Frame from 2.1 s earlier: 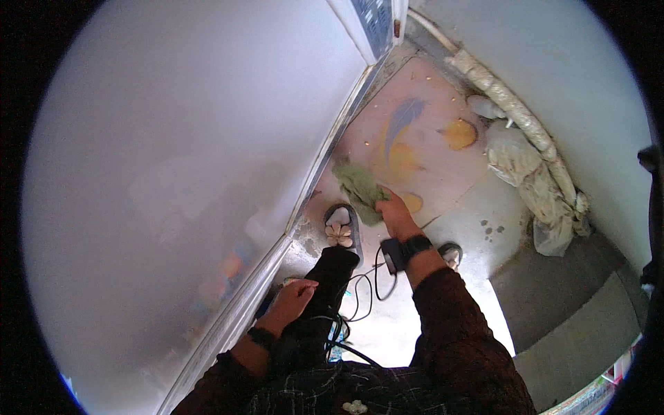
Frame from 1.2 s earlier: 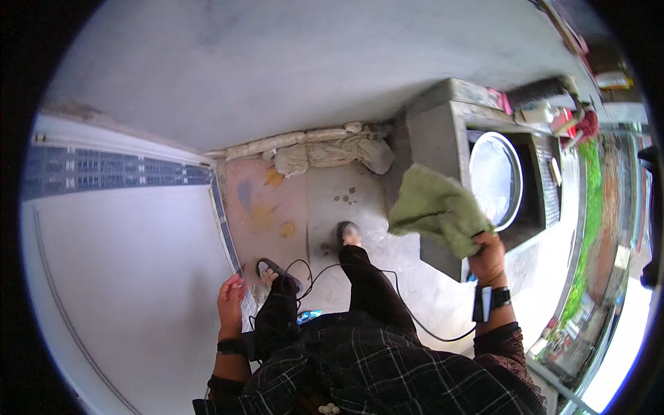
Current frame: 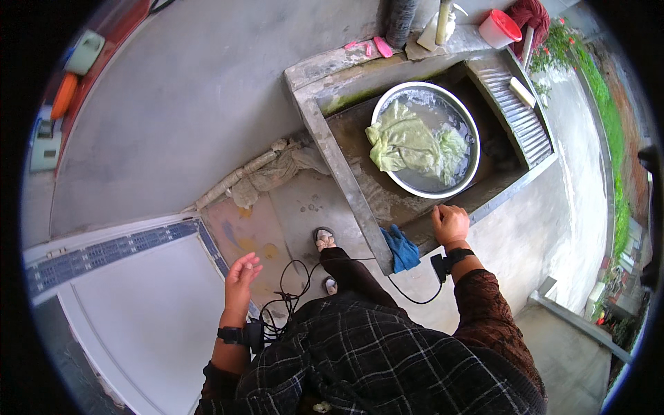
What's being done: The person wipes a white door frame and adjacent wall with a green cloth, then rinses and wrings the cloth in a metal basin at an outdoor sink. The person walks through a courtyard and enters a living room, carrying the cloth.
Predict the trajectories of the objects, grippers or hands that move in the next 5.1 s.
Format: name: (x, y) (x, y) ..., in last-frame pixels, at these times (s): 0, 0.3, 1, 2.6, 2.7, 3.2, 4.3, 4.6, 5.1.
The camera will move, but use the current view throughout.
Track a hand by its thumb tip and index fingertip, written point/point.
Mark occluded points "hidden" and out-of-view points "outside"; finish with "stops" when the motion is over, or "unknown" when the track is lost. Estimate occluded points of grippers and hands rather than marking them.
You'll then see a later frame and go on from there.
green cloth: (415, 145) (415, 145) (415, 145) (430, 152) (430, 152) (432, 158) (444, 164) (440, 161) (420, 164)
left hand: (250, 265)/(253, 256) (289, 277)/(291, 267) (373, 225)/(346, 219) (380, 223)/(353, 220) (380, 223)/(353, 220) (392, 209)/(362, 200) (429, 148)/(435, 145) (430, 163)/(427, 162) (406, 158)/(392, 167)
right hand: (436, 208)/(440, 216) (435, 205)/(440, 211) (427, 207)/(432, 215) (450, 149)/(447, 135) (449, 154)/(445, 139) (441, 156)/(432, 142) (437, 159)/(432, 151) (427, 138)/(427, 135) (437, 158)/(424, 152)

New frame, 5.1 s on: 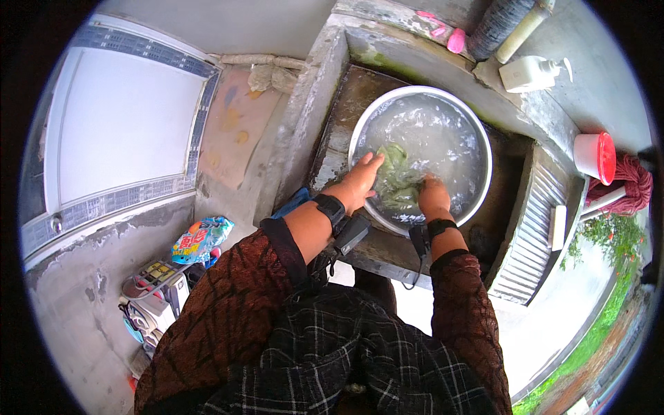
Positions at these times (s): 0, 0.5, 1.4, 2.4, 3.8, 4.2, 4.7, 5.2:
left hand: (384, 155)/(372, 155) (382, 147)/(399, 163) (374, 184)/(381, 175) (390, 151)/(404, 165) (389, 147)/(401, 164) (399, 167)/(408, 166) (374, 146)/(381, 139) (397, 156)/(408, 153)
right hand: (422, 191)/(418, 175) (388, 205)/(390, 180) (432, 186)/(438, 173) (383, 178)/(398, 167) (412, 177)/(402, 175) (407, 166)/(412, 165) (443, 207)/(445, 202) (398, 201)/(412, 174)

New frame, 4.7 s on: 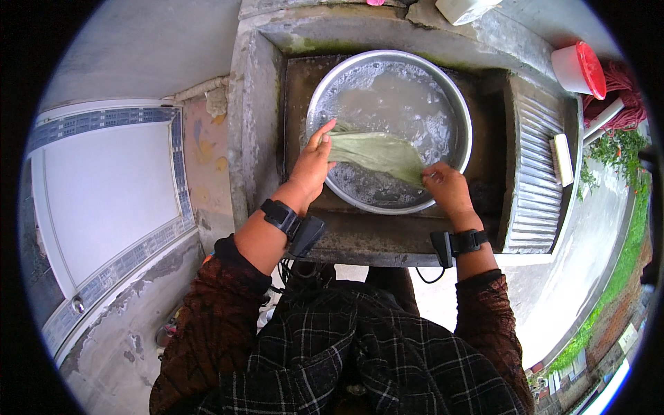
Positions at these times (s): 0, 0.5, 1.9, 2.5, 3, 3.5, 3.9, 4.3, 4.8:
green cloth: (378, 155) (358, 154) (372, 151) (376, 146) (392, 165) (385, 154) (397, 165) (384, 149) (391, 178)
left hand: (330, 135)/(338, 124) (351, 138)/(365, 130) (368, 150)/(377, 141) (354, 155)/(341, 144) (369, 183)/(363, 140) (369, 152)/(371, 129) (387, 145)/(403, 147) (378, 138)/(386, 139) (381, 163)/(412, 122)
right hand: (429, 173)/(430, 167) (377, 181)/(385, 149) (362, 162)/(370, 151) (399, 167)/(396, 147) (401, 161)/(396, 148) (439, 168)/(420, 155) (417, 172)/(393, 154) (371, 183)/(391, 146) (384, 180)/(363, 175)

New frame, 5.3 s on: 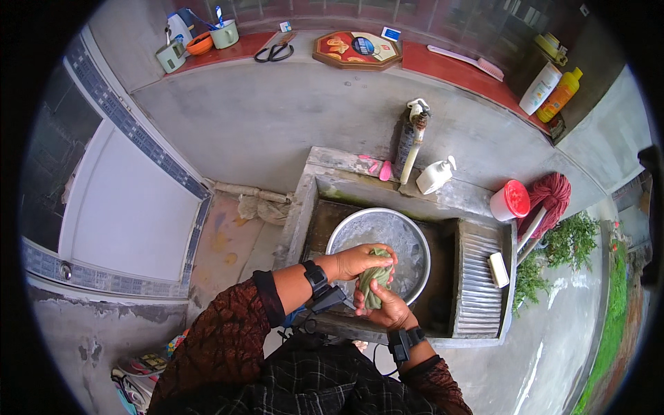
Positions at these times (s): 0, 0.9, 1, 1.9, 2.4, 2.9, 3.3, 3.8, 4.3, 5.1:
green cloth: (376, 278) (355, 273) (354, 274) (370, 284) (383, 289) (414, 302) (409, 303) (431, 311) (420, 315) (425, 323)
left hand: (391, 261)/(395, 263) (365, 246)/(364, 261) (361, 246)/(362, 261) (354, 256)/(369, 265) (363, 259)/(365, 265) (382, 291)/(381, 278) (396, 309)/(394, 295) (414, 304)/(402, 300) (422, 289)/(435, 301) (395, 332)/(399, 331)
right hand: (374, 280)/(361, 283) (343, 284)/(353, 287) (344, 284)/(354, 285) (393, 278)/(381, 285) (422, 272)/(410, 283) (435, 283)/(427, 277) (444, 293)/(437, 285) (458, 302)/(465, 294) (425, 324)/(424, 294) (441, 315)/(436, 314)

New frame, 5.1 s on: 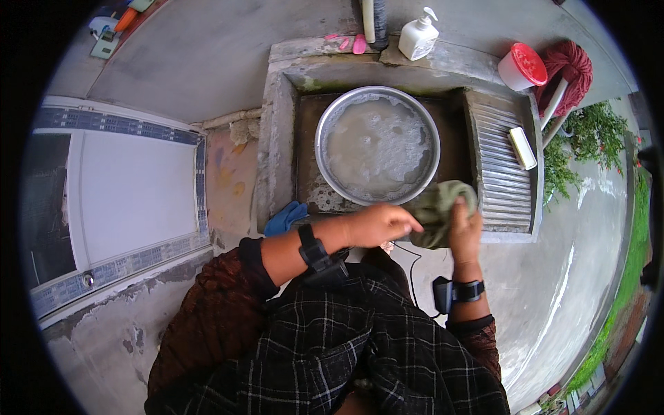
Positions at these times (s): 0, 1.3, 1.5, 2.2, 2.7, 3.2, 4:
green cloth: (440, 212) (496, 195) stops
round metal basin: (377, 146) (383, 146) (384, 144) (379, 141) (380, 144) (369, 124) (383, 114)
left hand: (404, 226)/(410, 225) (345, 182)/(342, 187) (342, 176)/(341, 180) (330, 159)/(329, 161) (340, 152)/(337, 156) (325, 138)/(316, 143) (317, 127)/(304, 132)
right hand: (457, 200)/(451, 199) (493, 201)/(506, 196) stops

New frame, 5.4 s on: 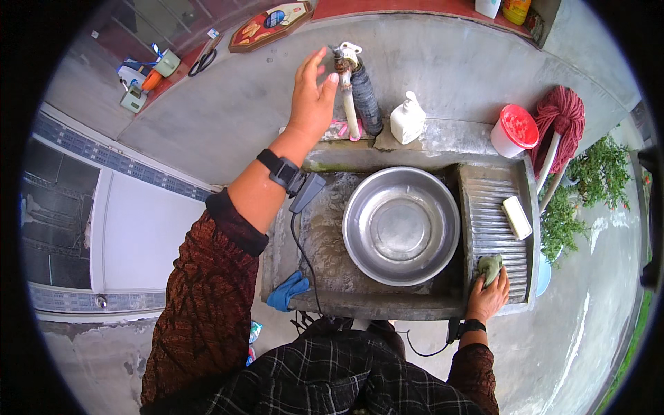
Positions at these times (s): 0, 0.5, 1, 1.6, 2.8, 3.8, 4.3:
metal faucet handle: (339, 54) (344, 55) (344, 49) (332, 51) (326, 55) (329, 44) hidden
left hand: (333, 74)/(325, 52) (341, 58)/(347, 46) (343, 47)/(343, 41) (331, 51)/(337, 38) (335, 49)/(327, 44) (275, 218)/(286, 216) (306, 277)/(317, 280)

